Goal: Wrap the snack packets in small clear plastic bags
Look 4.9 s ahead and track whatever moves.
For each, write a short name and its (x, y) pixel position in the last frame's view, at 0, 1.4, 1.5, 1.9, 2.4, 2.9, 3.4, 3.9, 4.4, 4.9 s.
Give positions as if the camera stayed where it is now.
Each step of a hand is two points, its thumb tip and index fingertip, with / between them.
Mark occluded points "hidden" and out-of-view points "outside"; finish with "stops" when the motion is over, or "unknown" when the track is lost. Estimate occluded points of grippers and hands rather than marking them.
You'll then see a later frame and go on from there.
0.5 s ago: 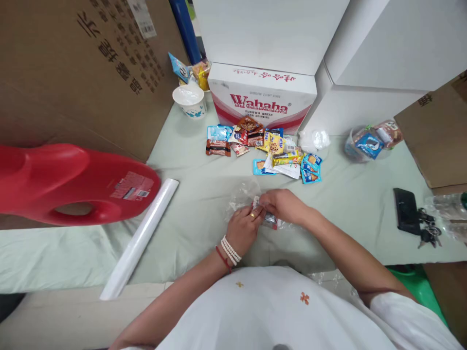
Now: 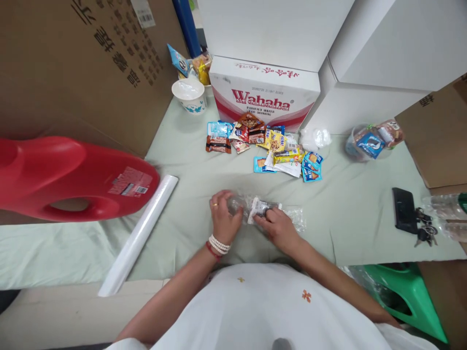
red snack packet in clear plastic wrap: (264, 210) (271, 211) (271, 212) (269, 211) (254, 209) (278, 204) (329, 155) (332, 156) (336, 157) (336, 157)
small translucent plastic bag: hidden hidden hidden hidden hidden hidden hidden hidden (290, 170) (277, 193)
left hand: (238, 204)/(235, 195) (268, 215)/(274, 218) (266, 220)/(275, 218) (263, 229)/(275, 219) (235, 217)/(241, 205) (244, 216)/(247, 213) (215, 228)/(214, 225) (217, 235)/(217, 232) (248, 199)/(250, 205) (272, 203)/(267, 198)
right hand: (262, 220)/(252, 217) (266, 230)/(257, 227) (276, 234)/(266, 230) (295, 216)/(295, 217) (256, 206)/(255, 207) (289, 214)/(281, 203) (337, 157)/(335, 155) (316, 132)/(317, 134) (301, 175)/(298, 176) (287, 197)/(284, 199)

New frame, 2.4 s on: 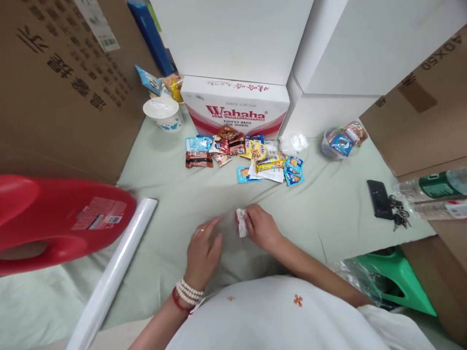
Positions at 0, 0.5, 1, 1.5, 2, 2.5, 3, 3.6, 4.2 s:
red snack packet in clear plastic wrap: (242, 222) (266, 213) (309, 159) (311, 160) stops
small translucent plastic bag: hidden hidden hidden hidden (273, 178) (263, 202) (253, 208) (249, 219) (249, 225)
small translucent plastic bag: hidden hidden hidden hidden hidden hidden (271, 202) (273, 162) (273, 162)
left hand: (223, 233)/(229, 219) (232, 231)/(236, 226) (203, 248)/(203, 245) (206, 255)/(206, 252) (234, 212)/(237, 218) (259, 213)/(254, 208) (249, 208)/(246, 211) (243, 212)/(242, 216) (248, 212)/(244, 218)
right hand: (244, 218)/(244, 219) (277, 221)/(269, 212) (316, 159)/(315, 158) (295, 139)/(296, 140) (284, 182)/(282, 182) (272, 205)/(271, 207) (281, 198)/(280, 200) (251, 209)/(251, 208) (253, 214)/(245, 216)

